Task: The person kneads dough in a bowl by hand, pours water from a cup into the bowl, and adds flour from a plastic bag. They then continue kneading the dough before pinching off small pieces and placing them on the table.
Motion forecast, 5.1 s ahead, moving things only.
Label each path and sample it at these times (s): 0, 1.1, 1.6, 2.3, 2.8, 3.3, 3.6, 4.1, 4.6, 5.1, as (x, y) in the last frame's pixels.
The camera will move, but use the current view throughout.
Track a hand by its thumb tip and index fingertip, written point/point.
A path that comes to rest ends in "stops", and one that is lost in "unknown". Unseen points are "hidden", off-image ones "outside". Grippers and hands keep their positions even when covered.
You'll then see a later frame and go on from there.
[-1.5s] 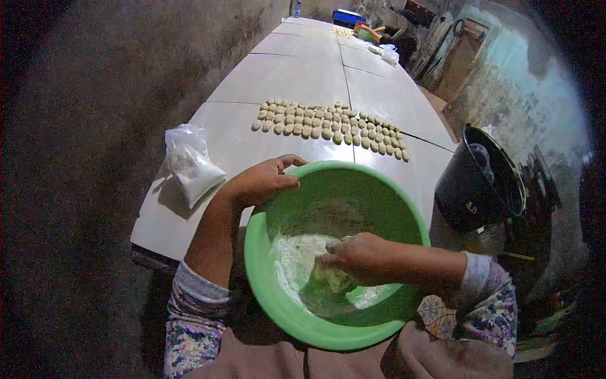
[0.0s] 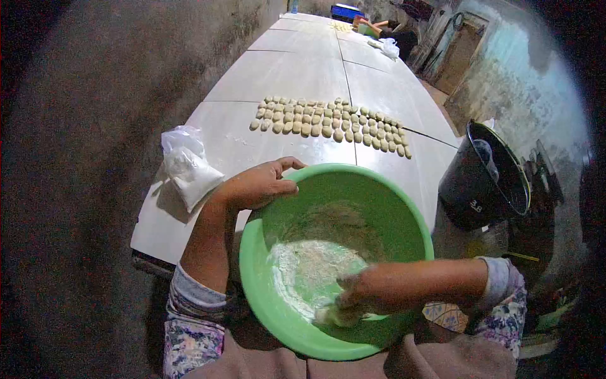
lump of dough: (338, 314) (332, 234) (285, 243) (280, 270) (303, 238) (307, 230) (303, 237) (279, 268) (306, 234) (309, 257)
left hand: (296, 189)/(304, 176) (296, 190)/(301, 174) (295, 187)/(303, 175) (293, 190)/(298, 177) (290, 190)/(294, 176) (289, 186)/(296, 174) (287, 186)/(295, 172) (289, 187)/(297, 175) (284, 187)/(292, 171) (285, 186)/(293, 171)
right hand: (356, 307)/(343, 306) (367, 230)/(363, 216) (277, 265)/(263, 254) (294, 277)/(275, 254) (316, 246)/(306, 228) (304, 229)/(302, 222) (319, 212)/(321, 210) (285, 271)/(275, 256) (316, 226)/(315, 200) (319, 248)/(300, 218)

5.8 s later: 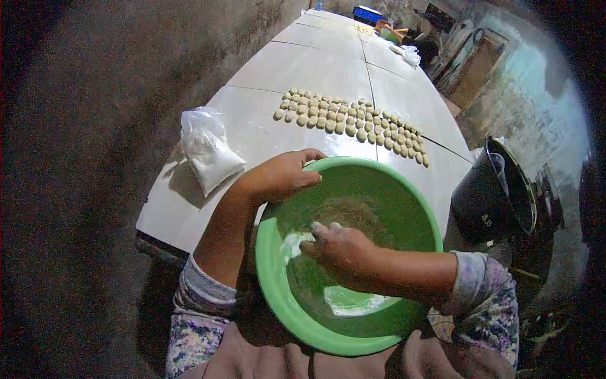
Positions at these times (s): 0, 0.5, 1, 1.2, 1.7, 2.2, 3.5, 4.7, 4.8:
green plastic bowl: (349, 256) (349, 256) (344, 251) (346, 250) (343, 251) (344, 250) (371, 221) stops
lump of dough: (312, 248) (374, 253) (341, 254) (354, 212) (330, 223) (332, 234) (367, 233) stops
clear plastic bag of flour: (214, 162) (214, 162) (214, 162) (214, 162) (214, 162) (214, 162) (225, 162) (402, 179) (407, 185)
left hand: (317, 178)/(321, 165) (318, 180)/(325, 167) (308, 174)/(316, 160) (311, 175)/(317, 161) (314, 175)/(319, 161) (312, 174)/(319, 161) (230, 160)/(202, 152) (351, 183)/(382, 148) (360, 183)/(382, 158)
right hand: (330, 264)/(310, 242) (385, 260)/(378, 250) (350, 255)/(343, 245) (359, 217)/(354, 204) (356, 236)/(352, 195) (341, 197)/(325, 209) (390, 263)/(367, 243) (434, 257)/(426, 240) (431, 258)/(424, 241)

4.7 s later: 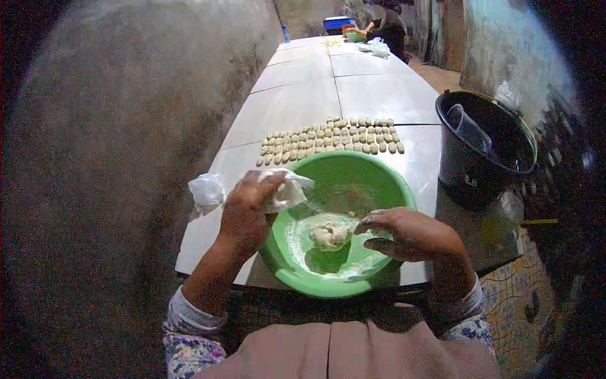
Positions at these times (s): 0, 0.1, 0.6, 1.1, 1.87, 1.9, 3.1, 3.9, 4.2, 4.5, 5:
clear plastic bag of flour: (282, 190) (293, 192) (302, 202) (307, 207) (299, 198) (295, 194) (310, 216) (312, 218) (309, 210) (246, 181) (219, 191)
left hand: (275, 203)/(282, 171) (282, 201)/(291, 176) (290, 206)/(294, 190) (296, 205)/(300, 200) (296, 203)/(299, 188) (297, 202)/(296, 186) (317, 214)/(307, 185) (286, 178)/(294, 177) (278, 162)/(285, 157) (219, 139)/(215, 130) (194, 166)/(191, 164)
right hand: (372, 242)/(364, 228) (374, 243)/(365, 229) (374, 243)/(364, 230) (373, 245)/(366, 231) (373, 239)/(366, 228) (372, 237)/(366, 226) (317, 188)/(322, 184) (329, 185)/(327, 177) (327, 177)/(322, 169) (303, 186)/(305, 169) (343, 228)/(338, 213)

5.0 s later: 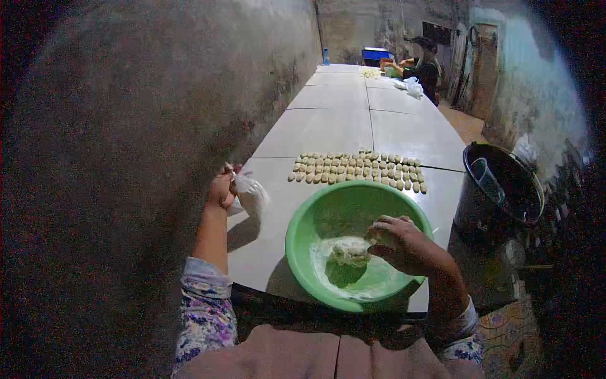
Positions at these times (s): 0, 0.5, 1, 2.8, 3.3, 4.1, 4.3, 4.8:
green plastic bowl: (360, 247) (360, 247) (362, 250) (359, 247) (358, 253) (359, 272) (358, 271) (357, 276)
lump of dough: (350, 253) (350, 253) (346, 251) (353, 235) (338, 242) (346, 247) (344, 240) (332, 279)
left hand: (230, 167)/(228, 164) (230, 174)/(229, 173) (320, 206)/(328, 197) (309, 209)/(312, 199) (310, 212)/(312, 200) (317, 220)/(322, 206) stops
right hand: (373, 250)/(370, 237) (376, 247)/(376, 234) (346, 247)/(333, 234) (347, 224)/(343, 224) (336, 235)/(333, 222) (377, 267)/(357, 260) (362, 250)/(345, 229) (340, 277)/(321, 270)

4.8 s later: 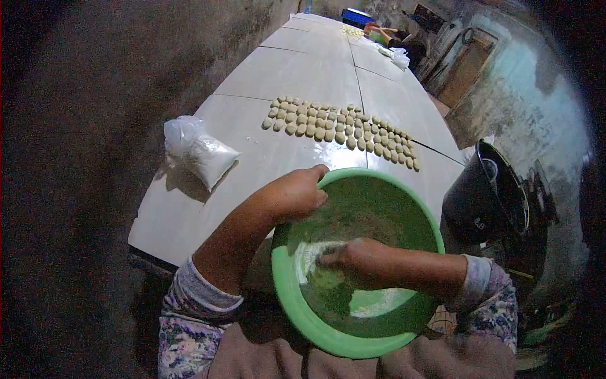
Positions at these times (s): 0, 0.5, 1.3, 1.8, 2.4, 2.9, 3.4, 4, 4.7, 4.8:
green plastic bowl: (358, 263) (358, 261) (358, 260) (359, 255) (357, 256) (365, 250) stops
lump of dough: (330, 268) (375, 262) (355, 249) (339, 257) (353, 273) (365, 281) (349, 253) (330, 263) (341, 270) (332, 260)
right hand: (346, 268)/(320, 257) (400, 282)/(381, 256) (372, 247)/(357, 233) (346, 264)/(336, 245) (356, 277)/(339, 252) (373, 283)/(370, 280) (336, 241)/(335, 226) (340, 274)/(324, 266) (353, 274)/(347, 268) (339, 270)/(334, 260)

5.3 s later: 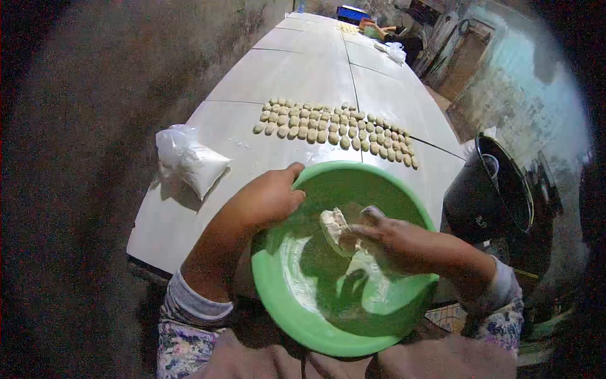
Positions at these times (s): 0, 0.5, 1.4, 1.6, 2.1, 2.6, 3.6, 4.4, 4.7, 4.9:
lump of dough: (337, 230) (294, 277) (292, 261) (324, 226) (330, 234) (301, 287) (354, 269) (371, 269) (367, 281) (364, 249)
right hand: (369, 250)/(360, 235) (311, 281)/(278, 271) (304, 277)/(284, 265) (322, 238)/(323, 219) (341, 248)/(335, 216) (324, 295)/(299, 288) (391, 277)/(366, 238) (363, 271)/(366, 242) (350, 277)/(366, 261) (360, 243)/(359, 221)

